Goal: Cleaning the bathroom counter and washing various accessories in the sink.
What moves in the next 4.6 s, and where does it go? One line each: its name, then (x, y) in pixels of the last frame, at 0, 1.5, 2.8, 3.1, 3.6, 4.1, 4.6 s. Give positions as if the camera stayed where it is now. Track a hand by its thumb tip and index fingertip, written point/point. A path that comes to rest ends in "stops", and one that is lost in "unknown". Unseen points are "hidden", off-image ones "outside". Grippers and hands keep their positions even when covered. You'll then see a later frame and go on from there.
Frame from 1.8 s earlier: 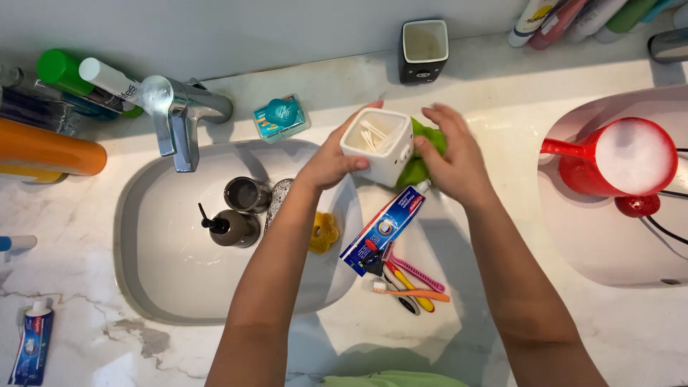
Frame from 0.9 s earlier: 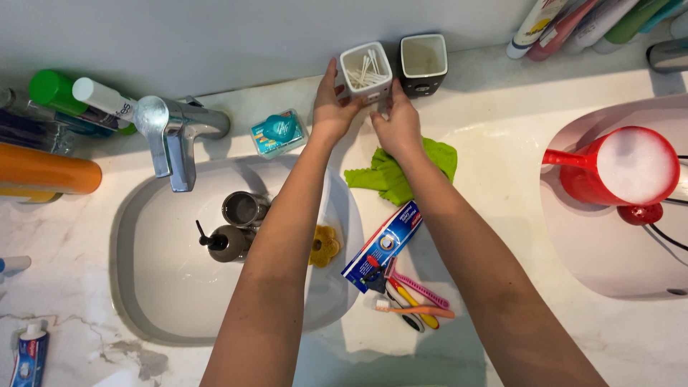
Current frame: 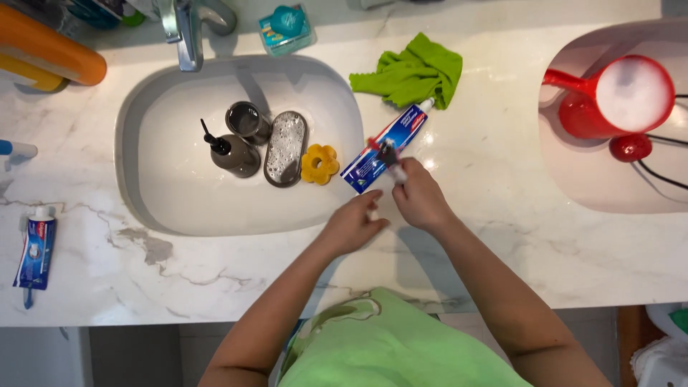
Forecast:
green cleaning cloth: (414, 73) (414, 73) (320, 67) (415, 60) (372, 66) (383, 98) (396, 80)
bunch of toothbrushes and razors: (389, 167) outside stops
clear box of floss picks: (285, 32) (285, 32) (282, 93) (371, 86) (354, 88) (362, 99) (359, 95)
small teal dental floss case: (287, 20) (287, 20) (277, 91) (370, 84) (354, 87) (364, 97) (389, 119)
left hand: (385, 224)/(379, 190) outside (296, 101)/(264, 74) (377, 105)/(365, 64) (373, 99)/(342, 47) (378, 123)/(362, 67) (384, 104)/(401, 101)
right hand: (399, 185)/(399, 165) outside (330, 45)/(322, 44) (457, 38)/(422, 26) (368, 71)/(381, 45) (389, 60)/(375, 69) (401, 78)/(401, 60)

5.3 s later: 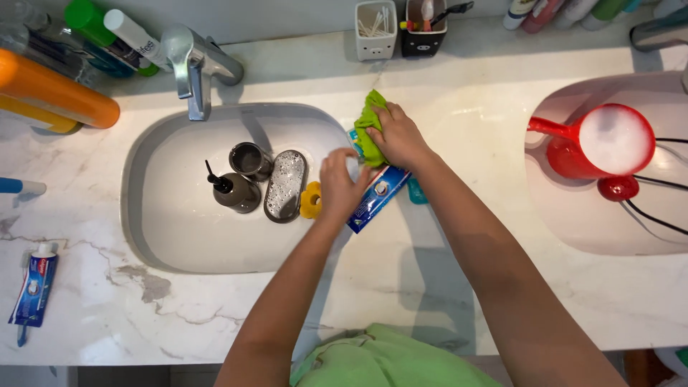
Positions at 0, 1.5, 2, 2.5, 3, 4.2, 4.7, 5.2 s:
green cleaning cloth: (372, 129) (360, 154) (378, 94) (371, 116) (457, 101) (465, 117) (466, 116) (458, 121)
clear box of floss picks: (358, 144) (361, 186) (384, 160) (336, 134) (399, 68) (423, 61) stops
small teal dental floss case: (417, 190) (417, 190) (417, 190) (417, 190) (417, 190) (416, 60) (413, 60) (399, 66)
left hand: (370, 174)/(356, 152) (330, 136)/(336, 112) (369, 132)/(355, 113) (303, 121)/(326, 120) (391, 71)/(373, 61) (408, 78)/(423, 39) (407, 84)/(412, 35) (407, 86)/(407, 32)
right hand: (370, 131)/(378, 106) (357, 146)/(347, 118) (374, 75)/(365, 92) (351, 116)/(347, 81) (444, 94)/(447, 64) (448, 125)/(441, 107) (448, 125)/(441, 104) (446, 111)/(443, 92)

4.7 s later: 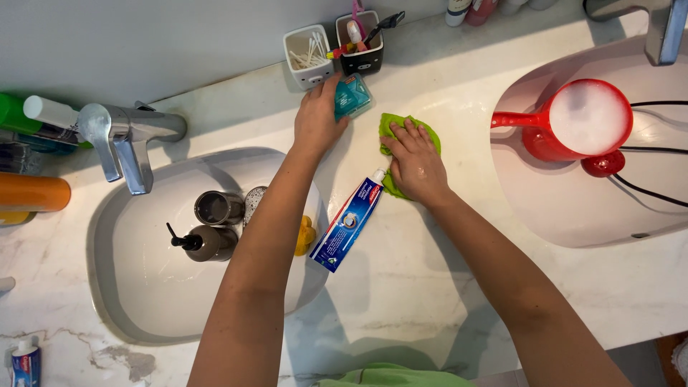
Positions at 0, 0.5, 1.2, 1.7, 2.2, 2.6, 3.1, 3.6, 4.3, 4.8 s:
green cleaning cloth: (406, 153) (401, 158) (340, 210) (340, 238) (340, 238) (340, 238) (340, 238) (340, 238) (340, 238) (328, 220)
clear box of floss picks: (351, 99) (350, 106) (327, 122) (317, 124) (338, 106) (334, 116) stops
small teal dental floss case: (347, 95) (336, 103) (336, 103) (318, 113) (337, 101) (331, 109) stops
large Colgate toothpaste tube: (348, 223) (348, 223) (301, 241) (304, 215) (329, 189) (388, 155) (373, 177) (378, 179) (387, 154) (387, 154)
left hand: (346, 122)/(338, 73) (343, 127)/(325, 78) (289, 229)/(286, 209) (287, 188)/(284, 178) (318, 162)/(319, 144) (372, 137)/(372, 117) (362, 136)/(347, 105) (371, 141)/(348, 108) (311, 141)/(290, 119) (255, 247)/(255, 230)
right hand: (396, 158)/(384, 138) (391, 143)/(386, 123) (327, 209)/(314, 185) (305, 150)/(334, 99) (361, 123)/(345, 81) (389, 142)/(384, 130) (375, 155)/(368, 146) (379, 143)/(373, 143) (343, 192)/(340, 188) (324, 204)/(303, 179)

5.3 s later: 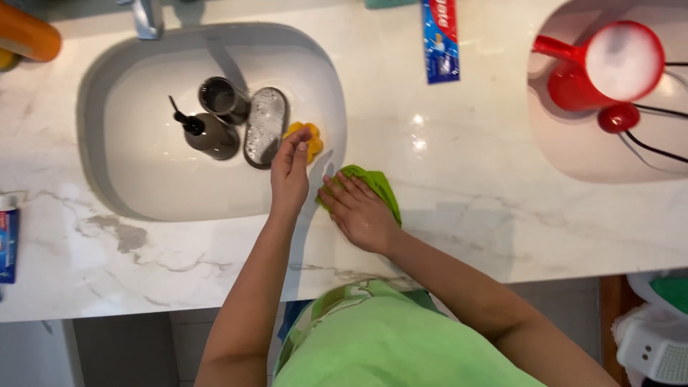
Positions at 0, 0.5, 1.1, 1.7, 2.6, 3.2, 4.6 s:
green cleaning cloth: (365, 196) (494, 219) (381, 251) (185, 283) (216, 107) (256, 102) (287, 111)
dark brown tumbler cup: (222, 99) (222, 99) (222, 99) (222, 99) (222, 99) (268, 112) (261, 120)
left hand: (302, 144)/(308, 130) (309, 199)/(314, 183) (202, 290)/(210, 270) (107, 302)/(119, 277) (186, 94)/(186, 82) (250, 104)/(260, 100) (227, 117)/(248, 113)
right hand: (338, 209)/(326, 188) (476, 196)/(492, 172) (361, 243)/(361, 244) (181, 304)/(162, 295) (226, 98)/(222, 73) (249, 117)/(257, 125) (290, 100)/(275, 94)

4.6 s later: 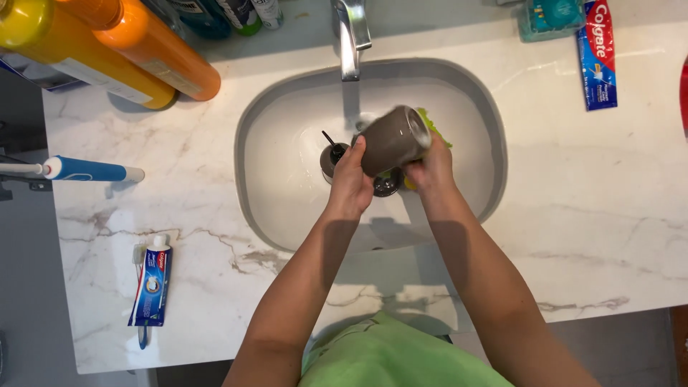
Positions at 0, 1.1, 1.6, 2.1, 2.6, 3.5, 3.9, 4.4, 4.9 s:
green cleaning cloth: (430, 131) (398, 148) (379, 160) (363, 165) (379, 99) (367, 58) (374, 96) (382, 105) (356, 118)
dark brown tumbler cup: (391, 140) (358, 180) (369, 264) (370, 274) stops
brown pump soap dispenser: (337, 160) (337, 160) (337, 160) (337, 160) (337, 158) (346, 84) (334, 98) (347, 100) (304, 131)
chrome faucet lever: (358, 19) (358, 19) (358, 19) (358, 19) (358, 19) outside outside stops
left hand: (360, 136)/(373, 133) (367, 198)/(357, 194) (368, 299)/(374, 286) (328, 196)/(328, 179) (350, 149)/(336, 135) (340, 66)/(351, 62) (345, 82)/(336, 75) (324, 99)/(317, 88) (299, 131)/(294, 121)
right hand: (423, 121)/(405, 115) (389, 138)/(402, 157) (383, 157)/(404, 150) (362, 137)/(368, 147) (376, 84)/(379, 61) outside/(360, 20) (373, 100)/(370, 87) (376, 65)/(354, 71) (350, 121)/(357, 114)

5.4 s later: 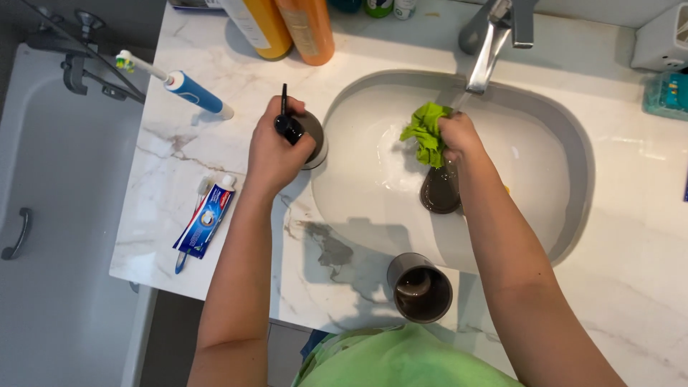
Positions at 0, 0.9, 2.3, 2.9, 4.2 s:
green cleaning cloth: (428, 132) (456, 149) (501, 85) (449, 111) (442, 135)
brown pump soap dispenser: (301, 138) (274, 143) stops
oval brown soap dish: (441, 185) (440, 193) (442, 133) (424, 137) (428, 145)
left hand: (307, 137)/(301, 112) (427, 197)/(413, 196) (439, 123)/(440, 122) (427, 123)/(427, 123) (422, 113)/(449, 124)
right hand: (431, 118)/(426, 118) (474, 133)/(463, 133) (495, 76)/(483, 81) (434, 115)/(442, 111) (427, 130)/(431, 133)

